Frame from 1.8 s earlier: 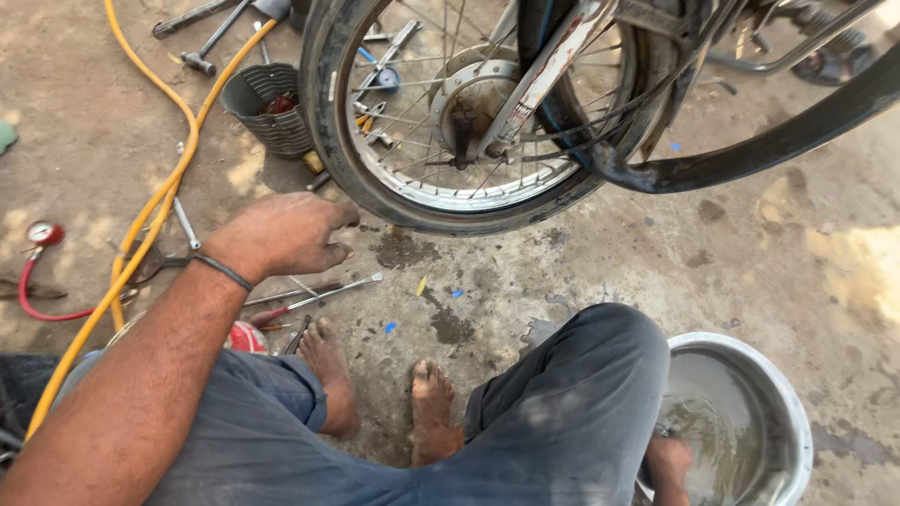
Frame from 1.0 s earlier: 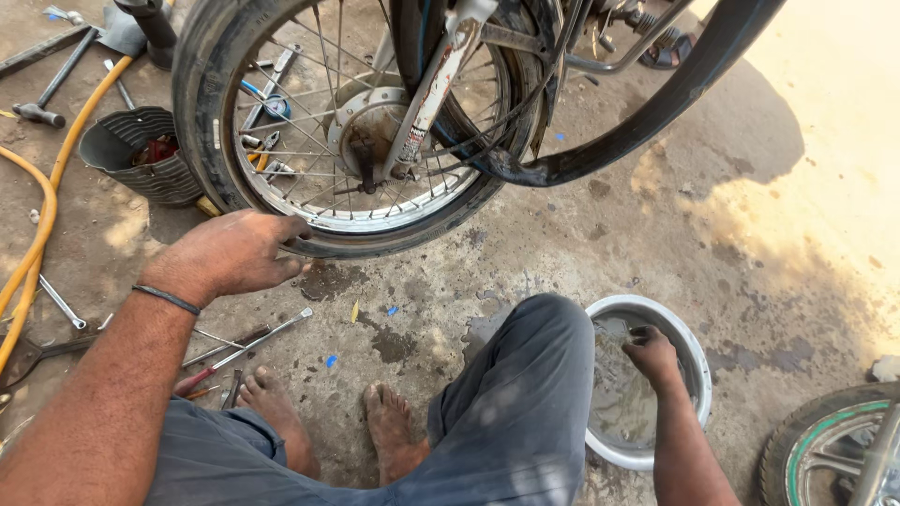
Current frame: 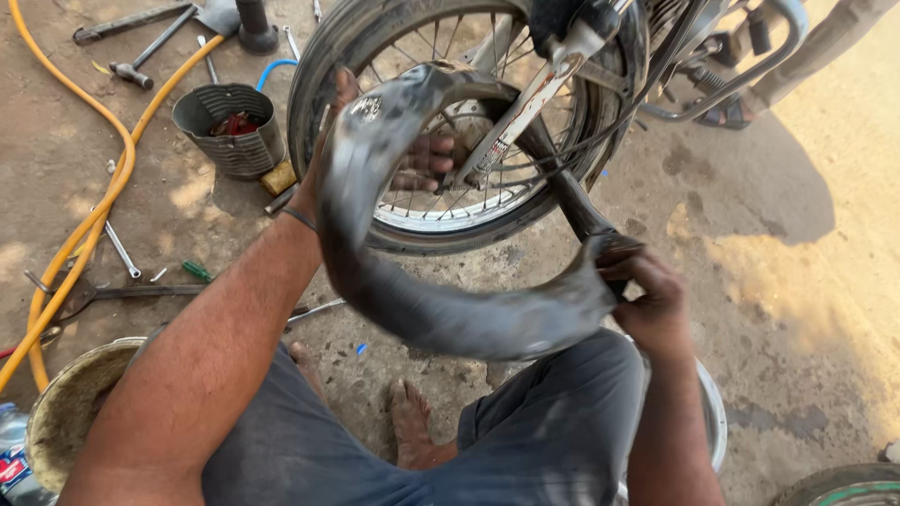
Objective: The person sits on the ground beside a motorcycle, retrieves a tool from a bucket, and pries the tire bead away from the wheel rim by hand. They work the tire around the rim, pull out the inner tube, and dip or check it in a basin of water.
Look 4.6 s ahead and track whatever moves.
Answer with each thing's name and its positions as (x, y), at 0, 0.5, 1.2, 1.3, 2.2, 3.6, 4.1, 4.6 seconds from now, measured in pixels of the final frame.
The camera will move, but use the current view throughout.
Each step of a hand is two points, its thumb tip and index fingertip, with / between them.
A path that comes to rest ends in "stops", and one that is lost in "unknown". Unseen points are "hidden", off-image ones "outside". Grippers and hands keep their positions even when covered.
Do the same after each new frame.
black rubber inner tube: (436, 320) (294, 314) (430, 260) (453, 274) (440, 307) (437, 301) (460, 288) (452, 286)
left hand: (357, 87)/(430, 130) (342, 134)/(345, 131) (449, 215)/(453, 225) (471, 222)/(480, 213) (330, 133)/(322, 129) (343, 177)/(322, 177) (308, 136)/(301, 131) unknown
right hand: (608, 283)/(622, 281) (482, 352)/(481, 330) (404, 289)/(400, 293) (397, 298)/(392, 292) (505, 255)/(509, 249) (494, 257)/(521, 262) (364, 277)/(400, 249) (337, 258)/(385, 215)

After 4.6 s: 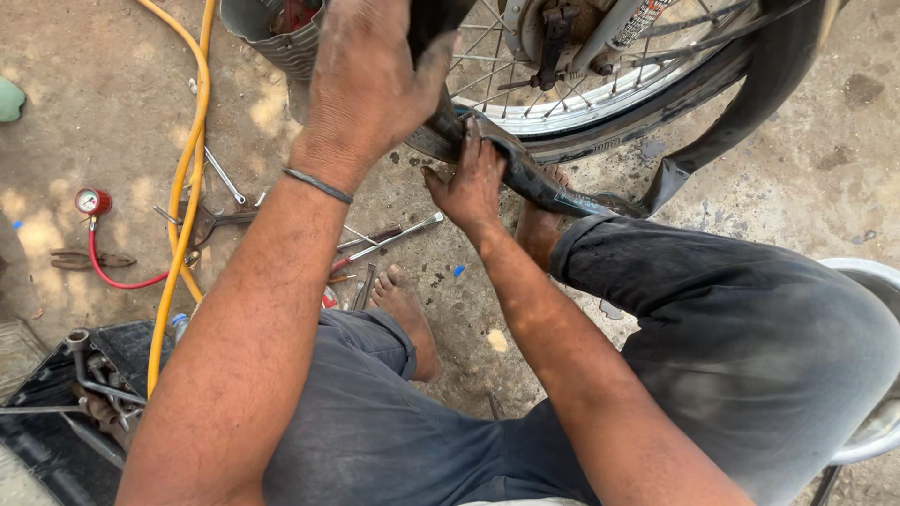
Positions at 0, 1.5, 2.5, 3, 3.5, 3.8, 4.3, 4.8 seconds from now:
spoked motorcycle front wheel with tire: (551, 28) (551, 28) (551, 28) (551, 28) (551, 28) (551, 28) (551, 28) (585, 29)
right hand: (424, 175)/(477, 115) (443, 175)/(449, 146) (428, 174)/(443, 147) (406, 25)/(399, 26) (440, 140)/(441, 124) (434, 138)/(431, 115) (417, 108)/(432, 94) (430, 109)/(428, 101)

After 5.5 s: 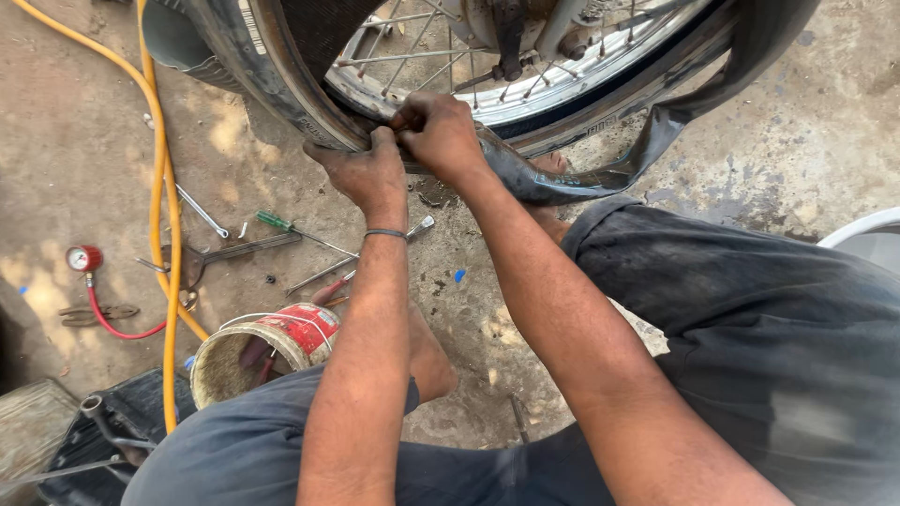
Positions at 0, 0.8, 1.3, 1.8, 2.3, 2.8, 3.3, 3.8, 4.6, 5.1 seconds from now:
black rubber inner tube: (555, 187) (585, 183) (565, 185) (561, 188) (564, 189) (568, 185) (561, 188) (563, 186) (565, 186) (575, 186)
spoked motorcycle front wheel with tire: (506, 28) (505, 34) (500, 42) (500, 33) (503, 34) (503, 30) (500, 64) (499, 64) (504, 58) (503, 41)
left hand: (379, 122)/(287, 129) (386, 139)/(302, 122) (379, 128)/(300, 101) (381, 129)/(294, 126) (380, 119)/(279, 122) (382, 127)/(288, 126) (381, 106)/(284, 109) (376, 107)/(280, 101) (384, 119)/(285, 113) (390, 136)/(296, 132)
right hand: (399, 132)/(400, 122) (405, 153)/(405, 79) (390, 137)/(393, 76) (409, 146)/(401, 133) (396, 137)/(405, 129) (398, 140)/(398, 132) (394, 121)/(399, 114) (395, 120)/(408, 96) (387, 124)/(399, 86) (403, 133)/(406, 110)

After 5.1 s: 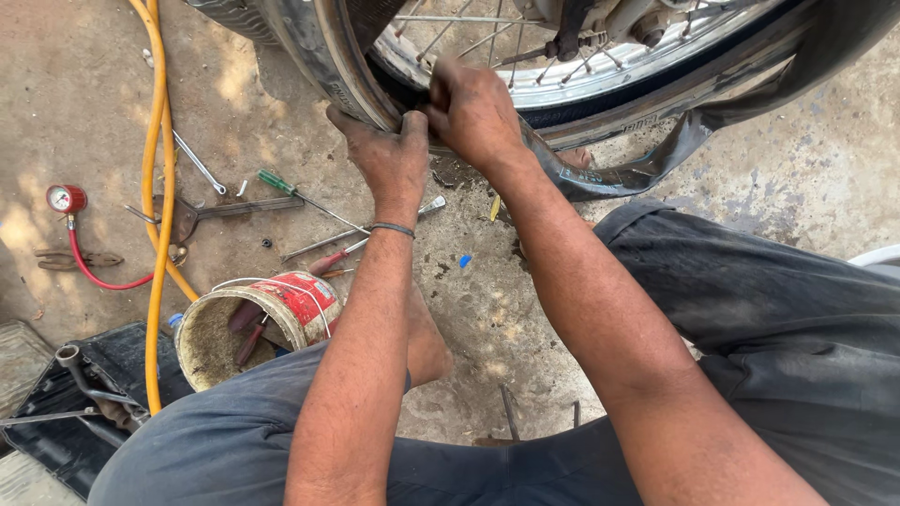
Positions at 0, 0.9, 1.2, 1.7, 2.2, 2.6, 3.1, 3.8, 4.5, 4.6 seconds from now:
black rubber inner tube: (598, 183) (597, 180) (595, 182) (596, 180) (615, 180) (608, 182) (673, 144) (672, 147) (659, 163) (645, 166)
spoked motorcycle front wheel with tire: (565, 17) (565, 32) (566, 31) (565, 30) (566, 20) (568, 17) outside outside (565, 0) (565, 7)
left hand: (416, 106)/(314, 90) (415, 95)/(315, 81) (410, 89)/(313, 72) (410, 87)/(313, 61) (411, 104)/(315, 81) (412, 102)/(315, 74) (415, 90)/(343, 75) (417, 101)/(350, 87) (416, 103)/(330, 93) (416, 108)/(335, 101)
right hand: (426, 105)/(432, 80) (417, 93)/(423, 88) (420, 104)/(433, 92) (419, 96)/(439, 53) (428, 114)/(434, 38) (397, 101)/(426, 29) (435, 108)/(421, 81) (441, 118)/(443, 99) (433, 101)/(429, 94) (421, 102)/(421, 96)

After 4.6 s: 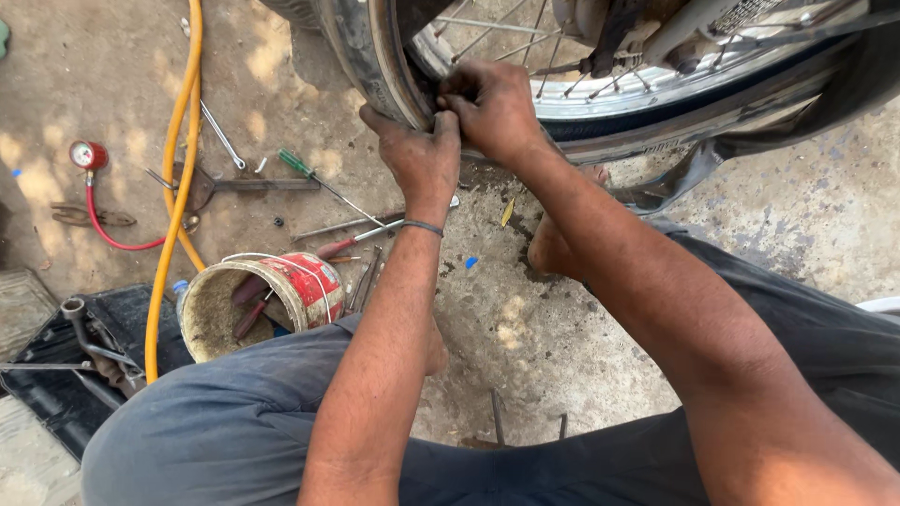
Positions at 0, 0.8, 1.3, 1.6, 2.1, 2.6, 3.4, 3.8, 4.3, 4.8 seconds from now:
black rubber inner tube: (661, 190) (632, 200) (656, 195) (642, 197) (637, 201) (639, 202) (628, 204) (631, 203) (626, 201) (639, 198)
spoked motorcycle front wheel with tire: (602, 25) (603, 34) (608, 21) (606, 36) (594, 23) (586, 28) (576, 27) (585, 26) (593, 31) (587, 34)
left hand: (444, 107)/(365, 91) (443, 93)/(353, 63) (444, 104)/(362, 74) (444, 94)/(354, 69) (442, 85)/(359, 78) (422, 80)/(324, 59) (419, 88)/(314, 58) (420, 78)/(318, 46) (426, 86)/(321, 54) (427, 84)/(319, 55)
right hand: (448, 102)/(449, 95) (453, 100)/(475, 60) (444, 115)/(462, 40) (429, 93)/(450, 33) (445, 90)/(453, 73) (441, 109)/(431, 92) (437, 106)/(440, 102) (439, 101)/(456, 84) (445, 105)/(461, 72) (435, 114)/(463, 42)

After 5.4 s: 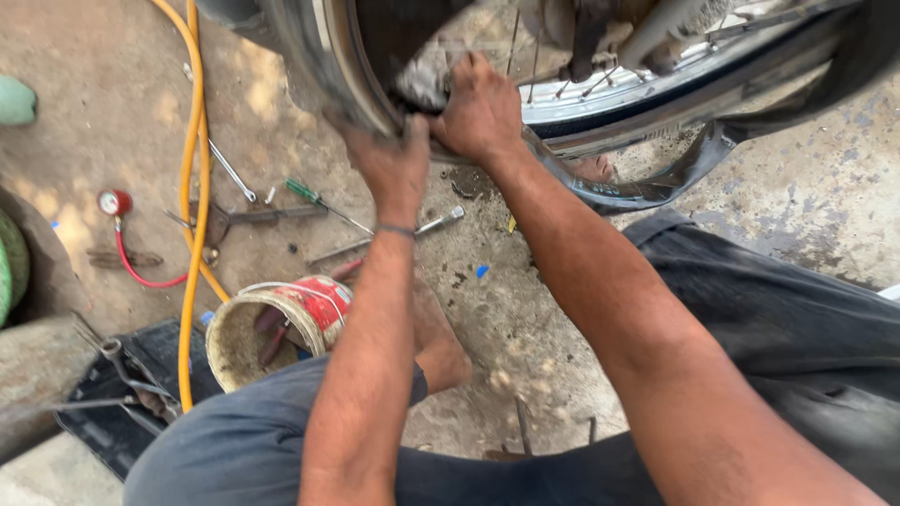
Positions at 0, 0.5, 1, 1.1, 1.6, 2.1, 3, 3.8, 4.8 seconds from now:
black rubber inner tube: (633, 197) (629, 194) (633, 190) (628, 188) (615, 188) (604, 184) hidden hidden outside
spoked motorcycle front wheel with tire: (577, 25) (585, 13) (580, 20) (586, 34) (592, 49) (578, 43) (664, 59) (647, 78) (696, 42)
left hand: (418, 116)/(316, 93) (415, 110)/(309, 100) (314, 83)/(364, 48) (349, 57)/(384, 36) (361, 57)/(384, 36) (287, 84)/(310, 47) (369, 234)/(364, 233) (387, 221)/(370, 212) unknown
right hand: (423, 128)/(460, 80) (422, 125)/(460, 61) (419, 129)/(444, 60) (418, 129)/(444, 61) (431, 128)/(446, 60) (429, 101)/(422, 78) (630, 253)/(586, 215) (630, 280)/(577, 234) (592, 246)/(552, 214)

